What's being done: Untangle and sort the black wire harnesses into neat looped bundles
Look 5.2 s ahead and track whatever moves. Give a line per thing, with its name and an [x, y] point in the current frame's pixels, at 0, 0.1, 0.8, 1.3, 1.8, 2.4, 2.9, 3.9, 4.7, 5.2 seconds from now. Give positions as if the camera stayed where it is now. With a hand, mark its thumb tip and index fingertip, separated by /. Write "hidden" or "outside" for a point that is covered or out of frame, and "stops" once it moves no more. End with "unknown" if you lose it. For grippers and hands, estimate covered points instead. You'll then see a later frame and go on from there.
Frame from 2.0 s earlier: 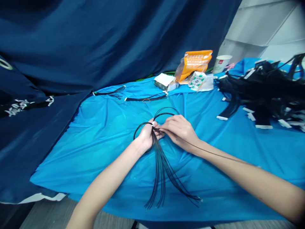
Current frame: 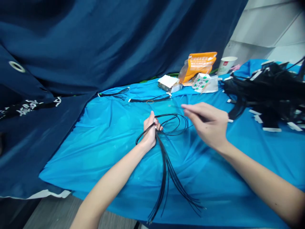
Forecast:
black wire harness with white connectors: [157, 133] [157, 133] [162, 137] [164, 139] [165, 140] [160, 136] [159, 136] [160, 137] [161, 136] [163, 138]
left hand: [151, 109]/[156, 124] [150, 110]/[157, 124] [156, 112]/[160, 126] [160, 113]/[164, 129] [163, 114]/[166, 130] [157, 110]/[159, 125] [158, 114]/[158, 125] [152, 111]/[159, 125] [152, 113]/[158, 125] [157, 113]/[162, 127]
right hand: [186, 113]/[181, 108] [176, 122]/[172, 122] [172, 128]/[172, 130] [171, 128]/[170, 130] [171, 128]/[170, 131] [164, 139]/[160, 139] [164, 138]/[160, 139] [178, 115]/[176, 116] [172, 126]/[173, 130] [170, 128]/[168, 127]

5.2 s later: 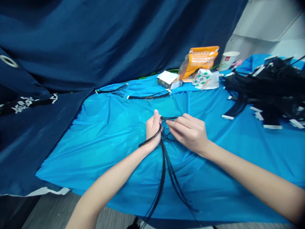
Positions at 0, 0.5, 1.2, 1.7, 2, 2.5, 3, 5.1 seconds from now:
left hand: [156, 110]/[161, 125] [163, 113]/[164, 129] [164, 114]/[164, 129] [163, 112]/[165, 127] [165, 116]/[168, 116] [164, 111]/[165, 127] [161, 112]/[163, 126] unknown
right hand: [169, 126]/[167, 124] [169, 126]/[168, 127] [168, 126]/[172, 132] [170, 128]/[164, 127] [170, 129]/[164, 129] [171, 129]/[165, 128] [170, 130]/[165, 129] [167, 127]/[163, 125]

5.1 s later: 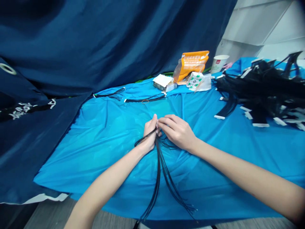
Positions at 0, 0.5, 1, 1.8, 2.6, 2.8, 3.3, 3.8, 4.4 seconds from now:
black wire harness with white connectors: [157, 137] [149, 134] [151, 134] [152, 135] [153, 134] [154, 135] [152, 134] [154, 135] [156, 136]
right hand: [162, 128]/[159, 127] [159, 136]/[155, 135] [160, 133]/[155, 131] [156, 137]/[151, 136] [157, 133]/[152, 134] [157, 132]/[152, 132] [159, 126]/[156, 125] [193, 92]/[189, 88] [165, 126]/[163, 130]

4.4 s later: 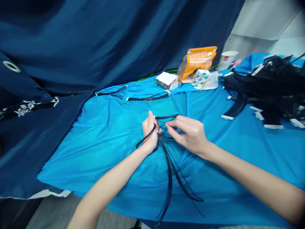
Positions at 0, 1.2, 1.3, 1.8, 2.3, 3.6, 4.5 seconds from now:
left hand: [151, 111]/[155, 124] [154, 112]/[159, 127] [155, 112]/[161, 128] [156, 111]/[158, 125] stops
right hand: [169, 126]/[167, 130] [167, 126]/[165, 128] [167, 127]/[165, 129] [164, 132]/[159, 128] [162, 141]/[158, 141] [168, 124]/[171, 132] [169, 125]/[173, 132]

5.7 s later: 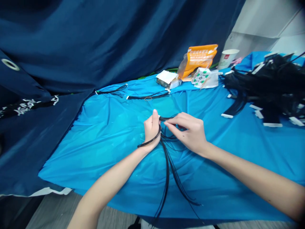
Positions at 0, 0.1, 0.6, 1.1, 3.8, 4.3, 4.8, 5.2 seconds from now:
black wire harness with white connectors: [161, 136] [162, 137] [161, 135] [153, 132] [159, 135] [160, 136] [164, 138] [164, 139]
left hand: [154, 111]/[159, 126] [156, 111]/[160, 126] [156, 110]/[159, 124] [147, 110]/[149, 121] [148, 110]/[154, 123] [150, 110]/[157, 123] [157, 112]/[161, 128] [158, 113]/[161, 128]
right hand: [167, 124]/[166, 127] [167, 124]/[166, 127] [166, 125]/[163, 123] [162, 136]/[158, 137] [167, 125]/[167, 128] [168, 123]/[169, 128] [167, 127]/[167, 131] [166, 128]/[164, 130]

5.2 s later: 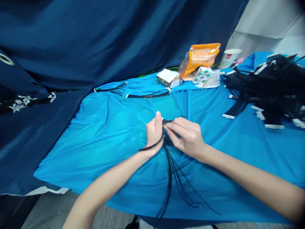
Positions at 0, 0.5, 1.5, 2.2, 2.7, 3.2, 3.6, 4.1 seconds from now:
black wire harness with white connectors: [164, 139] [155, 132] [155, 131] [155, 131] [156, 132] [159, 133] stops
left hand: [159, 112]/[161, 128] [147, 108]/[151, 120] [149, 112]/[149, 120] [149, 113]/[149, 119] [147, 108]/[151, 120] unknown
right hand: [168, 128]/[165, 131] [165, 138]/[160, 139] [162, 134]/[158, 133] [162, 132]/[157, 132] [198, 94]/[195, 89] [171, 123]/[171, 129] stops

